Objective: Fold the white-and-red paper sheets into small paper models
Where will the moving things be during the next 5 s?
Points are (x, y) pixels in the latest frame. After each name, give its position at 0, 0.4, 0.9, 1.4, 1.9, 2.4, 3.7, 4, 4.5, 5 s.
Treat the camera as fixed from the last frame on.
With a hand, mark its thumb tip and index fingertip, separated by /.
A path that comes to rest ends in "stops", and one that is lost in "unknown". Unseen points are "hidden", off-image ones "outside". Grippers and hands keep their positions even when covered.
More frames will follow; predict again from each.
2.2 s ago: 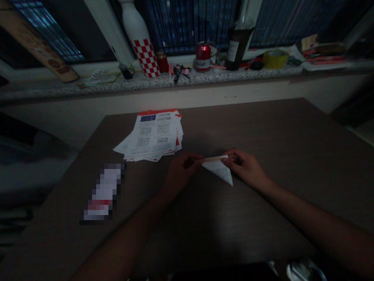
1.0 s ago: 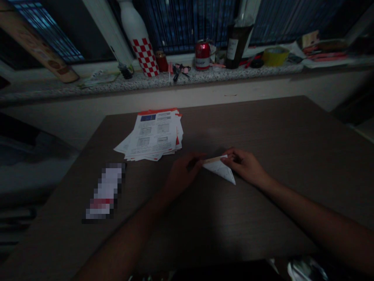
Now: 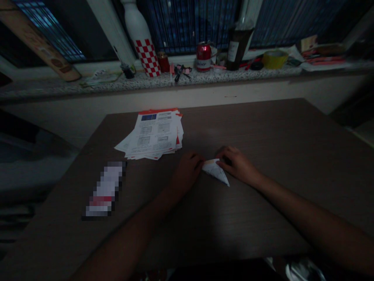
folded white printed paper: (216, 169) (216, 170) (215, 170) (216, 170) (215, 169) (215, 169) (211, 168) (212, 168) (212, 168) (208, 169)
left hand: (203, 163)/(206, 162) (203, 163)/(206, 163) (202, 163)/(205, 163) (201, 164)/(204, 164) (201, 184)/(209, 172) (205, 190)/(211, 175) (206, 189)/(212, 175) (207, 188)/(212, 175) (207, 189)/(212, 175) (205, 184)/(209, 177)
right hand: (218, 162)/(216, 160) (218, 161)/(217, 159) (217, 161)/(217, 158) (216, 161)/(217, 159) (216, 161)/(217, 159) (216, 161)/(217, 159) (226, 198)/(215, 177) (227, 198)/(215, 178) (227, 197)/(215, 178) (226, 183)/(215, 168)

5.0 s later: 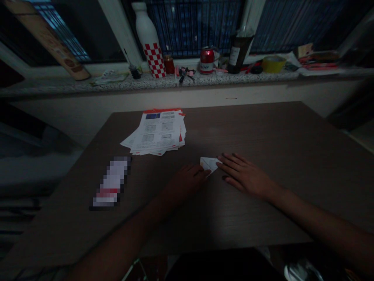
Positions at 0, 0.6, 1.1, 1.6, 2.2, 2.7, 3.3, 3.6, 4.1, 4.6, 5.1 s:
folded white printed paper: (209, 165) (207, 168) (209, 167) (208, 166) (207, 167) (207, 171) (207, 173) (206, 175) (208, 174) stops
left hand: (206, 180)/(210, 173) (209, 182)/(213, 168) (209, 183)/(213, 168) (209, 183)/(213, 168) (206, 181)/(210, 170) (208, 161)/(209, 158) (209, 164)/(211, 163) (208, 165)/(212, 164) (209, 164)/(210, 161) stops
right hand: (226, 180)/(216, 165) (219, 167)/(209, 158) (218, 164)/(209, 157) (218, 153)/(212, 151) (215, 155)/(215, 153) (218, 160)/(222, 158) (219, 160)/(221, 162) (219, 161)/(222, 163) (217, 162)/(220, 166) (221, 158)/(225, 166) (222, 153)/(222, 166)

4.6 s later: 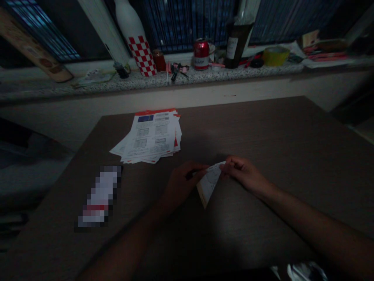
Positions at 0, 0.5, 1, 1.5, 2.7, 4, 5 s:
folded white printed paper: (209, 181) (208, 181) (212, 176) (213, 178) (209, 174) (213, 169) (211, 167)
left hand: (205, 171)/(208, 168) (205, 170)/(208, 167) (204, 169)/(207, 166) (205, 170)/(208, 167) (200, 171)/(207, 168) (211, 199)/(221, 185) (212, 206)/(222, 186)
right hand: (220, 164)/(224, 173) (222, 159)/(222, 172) (221, 162)/(227, 171) (224, 155)/(229, 168) (219, 175)/(208, 162) (218, 164)/(212, 154) (218, 164)/(211, 152)

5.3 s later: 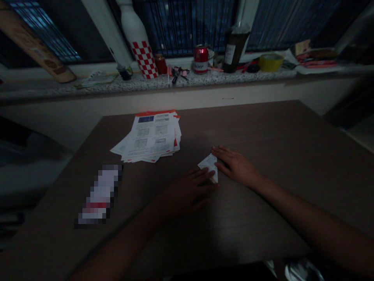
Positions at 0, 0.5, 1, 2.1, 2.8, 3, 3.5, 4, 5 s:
folded white printed paper: (210, 167) (211, 167) (210, 166) (205, 163) (206, 164) (205, 163) (204, 159) (205, 160) (205, 167)
left hand: (210, 203)/(221, 188) (212, 205)/(220, 192) (213, 194)/(217, 173) (205, 176)/(206, 168) (201, 172)/(203, 165) (200, 170)/(202, 165) (197, 167)/(201, 163) (197, 166)/(201, 163) (194, 169)/(201, 166)
right hand: (217, 164)/(211, 152) (217, 164)/(210, 152) (220, 163)/(211, 153) (218, 167)/(213, 166) (218, 165)/(214, 161) (220, 167)/(216, 161) (214, 177)/(204, 167) (213, 176)/(205, 169) (218, 169)/(210, 167)

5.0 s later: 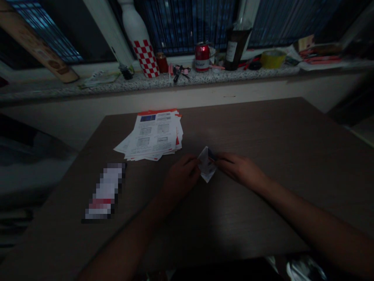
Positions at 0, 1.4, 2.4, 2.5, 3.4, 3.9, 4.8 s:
folded white printed paper: (207, 165) (209, 169) (208, 169) (208, 169) (209, 167) (211, 171) (208, 176)
left hand: (196, 167)/(202, 164) (197, 171)/(207, 159) (197, 176)/(210, 166) (197, 177)/(210, 166) (207, 180)/(209, 166) (210, 177)/(210, 164) (207, 169)/(207, 168)

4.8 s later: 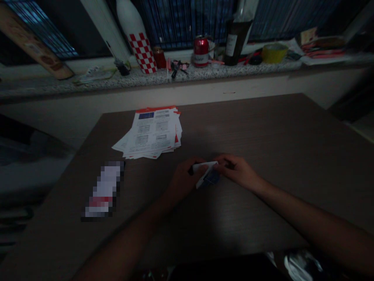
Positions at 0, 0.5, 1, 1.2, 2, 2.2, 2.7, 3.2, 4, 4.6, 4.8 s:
folded white printed paper: (207, 173) (209, 169) (209, 167) (211, 164) (208, 165) (208, 165) (213, 165) (210, 164) (209, 162) stops
left hand: (207, 166)/(206, 166) (203, 161)/(201, 164) (204, 163)/(203, 163) (205, 165)/(202, 161) (199, 163)/(201, 160) (199, 163)/(201, 161) (207, 175)/(213, 169) (209, 185)/(214, 168) (206, 185)/(213, 170) (206, 188)/(213, 174) (207, 190)/(213, 173)
right hand: (214, 167)/(212, 166) (216, 161)/(217, 165) (217, 161)/(216, 163) (219, 157)/(218, 161) (217, 165)/(214, 161) (216, 167)/(210, 159) (220, 162)/(210, 157) (218, 172)/(207, 156) (218, 166)/(209, 150) (216, 168)/(207, 152) (216, 168)/(207, 152)

